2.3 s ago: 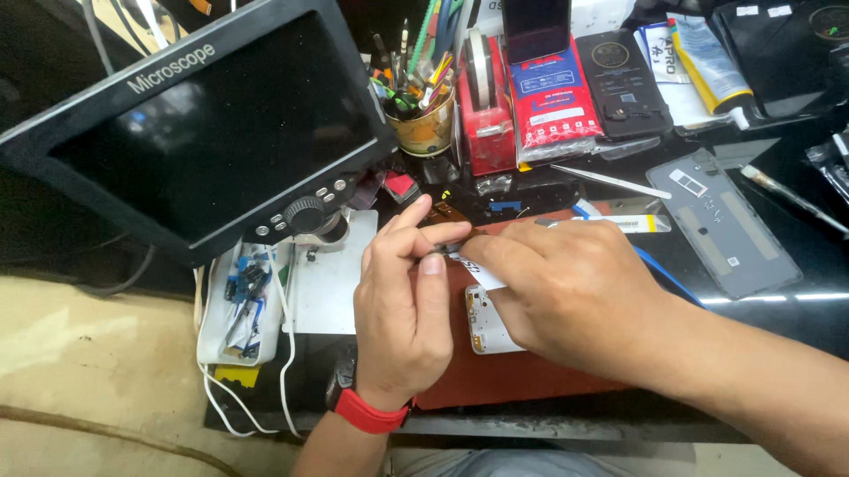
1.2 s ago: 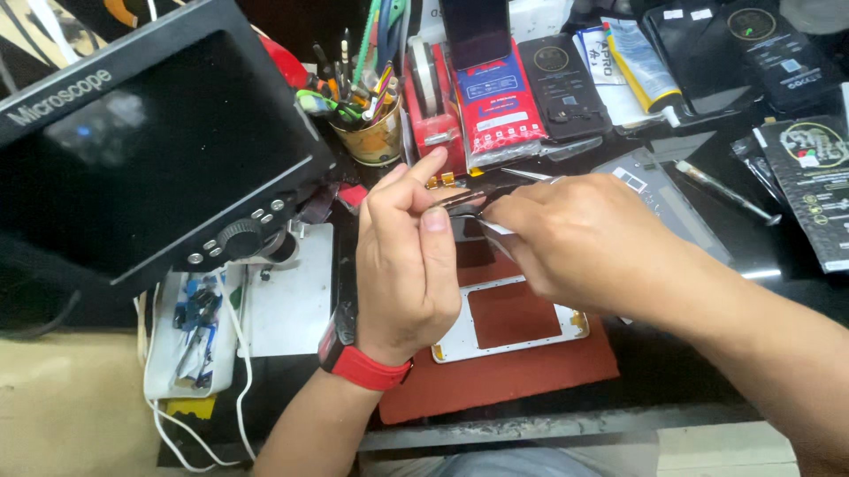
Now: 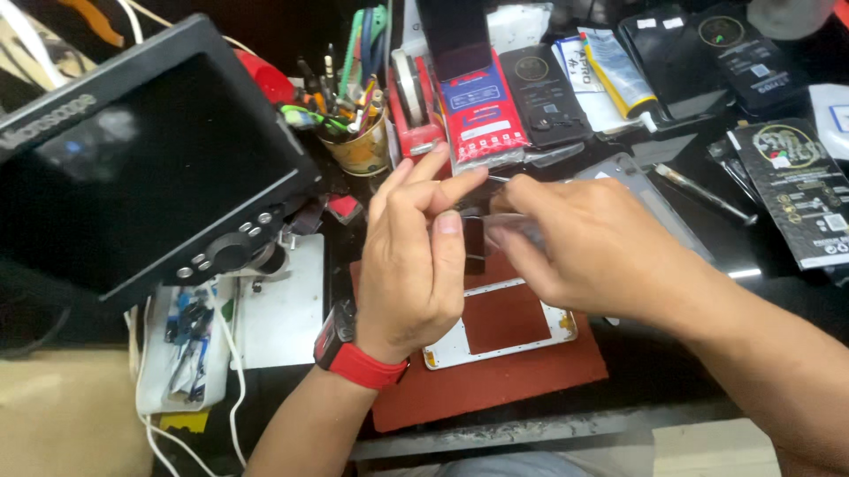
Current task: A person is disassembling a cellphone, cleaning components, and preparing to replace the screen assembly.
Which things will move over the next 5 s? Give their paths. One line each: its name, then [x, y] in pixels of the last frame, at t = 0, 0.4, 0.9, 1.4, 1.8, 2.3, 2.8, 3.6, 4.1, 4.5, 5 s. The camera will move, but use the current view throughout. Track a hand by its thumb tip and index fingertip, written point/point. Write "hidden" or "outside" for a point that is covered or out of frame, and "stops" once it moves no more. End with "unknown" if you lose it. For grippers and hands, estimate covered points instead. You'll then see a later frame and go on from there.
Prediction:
black phone chassis: [474, 223] [439, 225] [434, 233] [426, 242] [428, 238] [428, 238] [430, 237] [439, 238] [442, 239] [451, 244] [443, 238]
phone screen panel with orange flex cable: [474, 246] [440, 247] [437, 253] [432, 265] [424, 258] [423, 261] [427, 260] [432, 256] [439, 258] [455, 263] [443, 259]
white plastic pry card: [511, 231] [511, 230] [505, 246] [491, 259] [487, 261] [487, 276] [488, 274] [474, 250] [474, 253] [472, 249] [470, 244]
razor blade: [488, 179] [360, 287] [359, 291] stops
left hand: [446, 218]/[451, 210] [340, 301]/[339, 304] [420, 273]/[417, 241] [477, 272]/[367, 238] [463, 262]/[365, 227] [462, 271]/[372, 228] [463, 274]/[377, 228] [443, 266]/[393, 230] [438, 270]/[416, 237] [434, 263]/[438, 240] [441, 268]/[422, 235]
right hand: [502, 237]/[513, 217] [499, 239]/[503, 209] [497, 242]/[496, 224] [491, 260]/[487, 250] [492, 263]/[487, 249] [526, 262]/[492, 264] [519, 265]/[493, 262] [478, 261]/[465, 243] [476, 254]/[468, 248] [487, 249]/[469, 246] [479, 242]/[469, 243]

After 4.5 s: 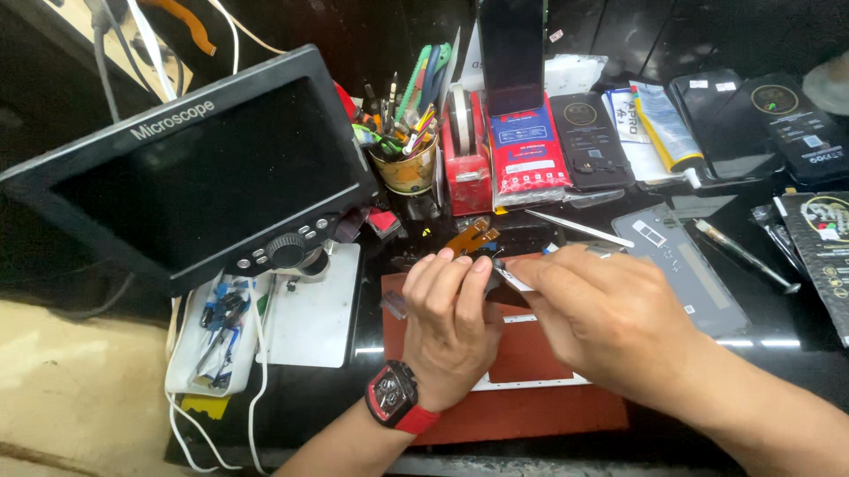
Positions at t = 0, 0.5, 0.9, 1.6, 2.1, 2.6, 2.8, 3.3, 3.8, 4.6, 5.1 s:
black phone chassis: [494, 269] [486, 262] [476, 265] [472, 260] [477, 261] [472, 264] [459, 261] [444, 248] [414, 268] [425, 257] [429, 253]
phone screen panel with orange flex cable: [495, 288] [483, 282] [474, 285] [471, 282] [472, 283] [469, 285] [463, 283] [446, 267] [415, 281] [424, 269] [427, 269]
white plastic pry card: [515, 277] [514, 272] [514, 279] [514, 284] [524, 286] [510, 287] [491, 279] [458, 227] [417, 245] [457, 233] [444, 234]
left hand: [473, 285]/[483, 264] [478, 291]/[468, 257] [481, 290]/[454, 254] [482, 289]/[449, 251] [480, 293]/[456, 256] [480, 290]/[450, 256] [481, 291]/[437, 251] [420, 263]/[395, 218] [382, 250]/[389, 235] [379, 241]/[384, 232] [376, 244]/[381, 239]
right hand: [530, 278]/[512, 273] [523, 271]/[513, 270] [535, 270]/[510, 268] [543, 267]/[507, 270] [507, 277]/[499, 269] [502, 269]/[484, 264] [494, 262]/[467, 256] [442, 235]/[439, 232] [424, 238]/[412, 241] [481, 266]/[488, 230] [482, 268]/[480, 271]

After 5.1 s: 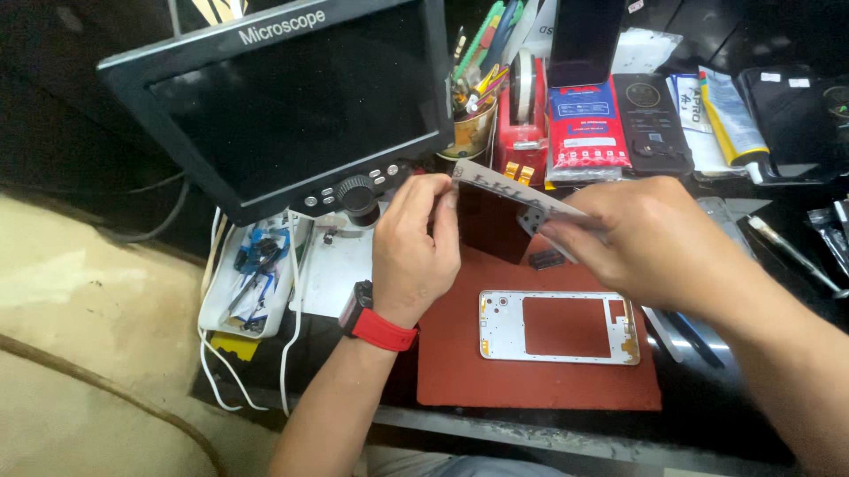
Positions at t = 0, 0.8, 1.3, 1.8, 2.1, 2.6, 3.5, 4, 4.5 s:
black phone chassis: [499, 212] [493, 216] [493, 207] [499, 204] [502, 207] [500, 206] [509, 200] [503, 199] [538, 198]
phone screen panel with orange flex cable: [495, 228] [490, 230] [489, 222] [495, 220] [497, 221] [495, 220] [501, 217] [499, 219] [532, 228]
white plastic pry card: [517, 193] [503, 198] [536, 217] [542, 220] [550, 223] [543, 226] [457, 219] [457, 227] [503, 194]
left hand: [446, 196]/[452, 192] [439, 207]/[447, 206] [443, 216]/[450, 216] [444, 213]/[454, 203] [448, 208]/[454, 204] [445, 218]/[451, 220] [450, 232]/[453, 241] [449, 238]/[452, 212] [502, 227]/[534, 185]
right hand: [552, 232]/[547, 237] [543, 236]/[555, 244] [539, 241]/[567, 243] [550, 238]/[560, 233] [551, 236]/[562, 233] [538, 243]/[560, 238] [537, 253]/[545, 239] [540, 254]/[552, 248] [548, 247]/[562, 248]

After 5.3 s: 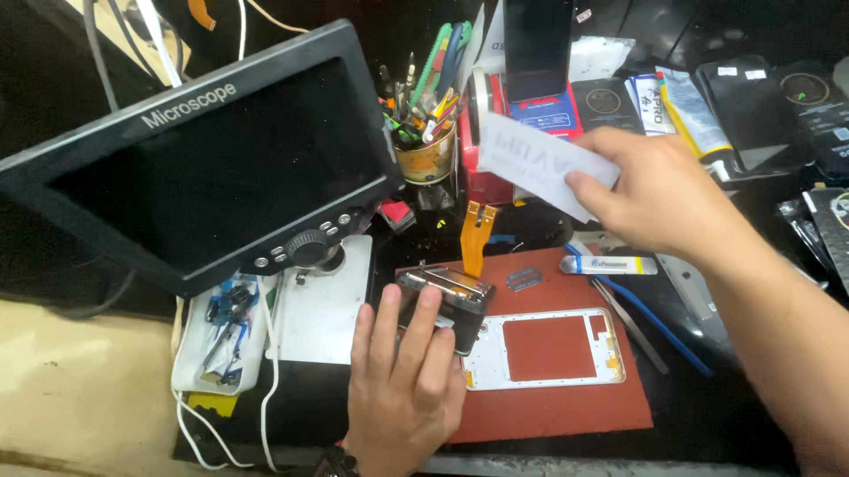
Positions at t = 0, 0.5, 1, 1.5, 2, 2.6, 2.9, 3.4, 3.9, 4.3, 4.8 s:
black phone chassis: [448, 289] [447, 290] [452, 275] [461, 263] [483, 254] [505, 244] [513, 244] [529, 255] [614, 252] [687, 286] [646, 308]
phone screen panel with orange flex cable: [443, 321] [442, 327] [443, 303] [433, 289] [438, 287] [432, 294] [425, 296] [418, 303] [440, 310] [453, 320] [452, 324]
white plastic pry card: [541, 164] [471, 141] [459, 187] stops
left hand: [449, 349]/[449, 337] [445, 348]/[449, 340] [449, 328]/[454, 314] [448, 326]/[443, 306] [438, 326]/[439, 308] [447, 345]/[414, 315] [425, 346]/[392, 324] [394, 356]/[372, 322] [401, 370]/[384, 304] [405, 372]/[396, 309] [410, 377]/[406, 301]
right hand: [580, 180]/[575, 158] [480, 147]/[486, 107] [495, 220]/[456, 185] [501, 304]/[432, 231] [506, 300]/[448, 222] [530, 295]/[478, 206] [537, 296]/[490, 209] [558, 308]/[511, 208] [648, 322]/[616, 187] [730, 365]/[710, 211] [680, 387]/[676, 240]

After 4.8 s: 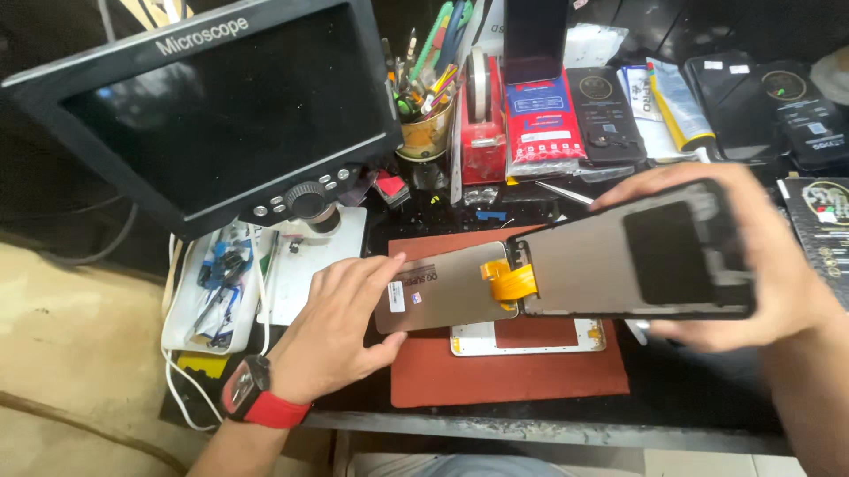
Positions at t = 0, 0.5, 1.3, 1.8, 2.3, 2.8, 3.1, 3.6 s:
black phone chassis: [629, 257] [573, 285] [579, 287] [598, 305] [614, 320] [614, 316] [612, 313] [615, 308]
phone screen panel with orange flex cable: [444, 288] [445, 300] [443, 300] [452, 303] [461, 300] [458, 296] [454, 297] [448, 291]
left hand: [402, 338]/[401, 263] [441, 334]/[441, 271] [443, 333]/[430, 287] [459, 348]/[447, 262] [456, 338]/[454, 261] [456, 334]/[452, 259] [455, 333]/[448, 259] [458, 333]/[435, 257]
right hand: [656, 330]/[659, 192] [591, 349]/[580, 224] [596, 352]/[593, 228] [615, 373]/[622, 240] [628, 384]/[659, 262] [627, 376]/[662, 258] [626, 373]/[660, 256] [624, 368]/[677, 252]

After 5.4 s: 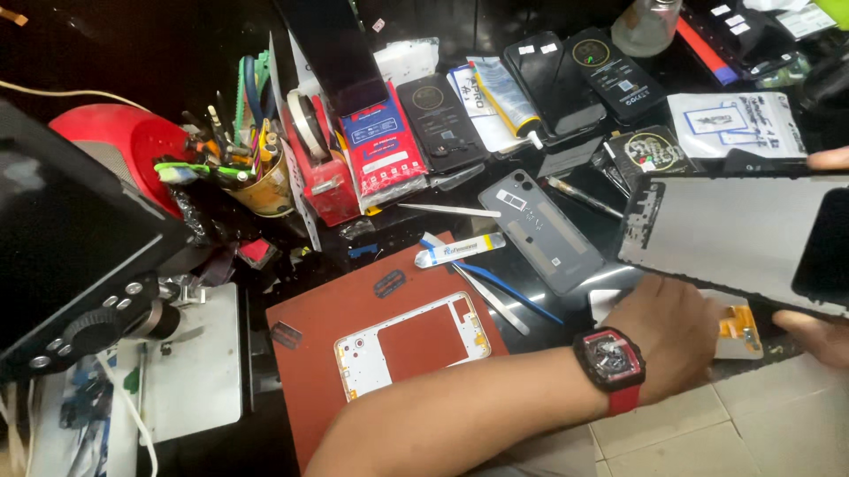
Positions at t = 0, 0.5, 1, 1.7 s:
black phone chassis: hidden [674, 217] [447, 311] [309, 367]
phone screen panel with orange flex cable: [716, 326] [638, 340] stops

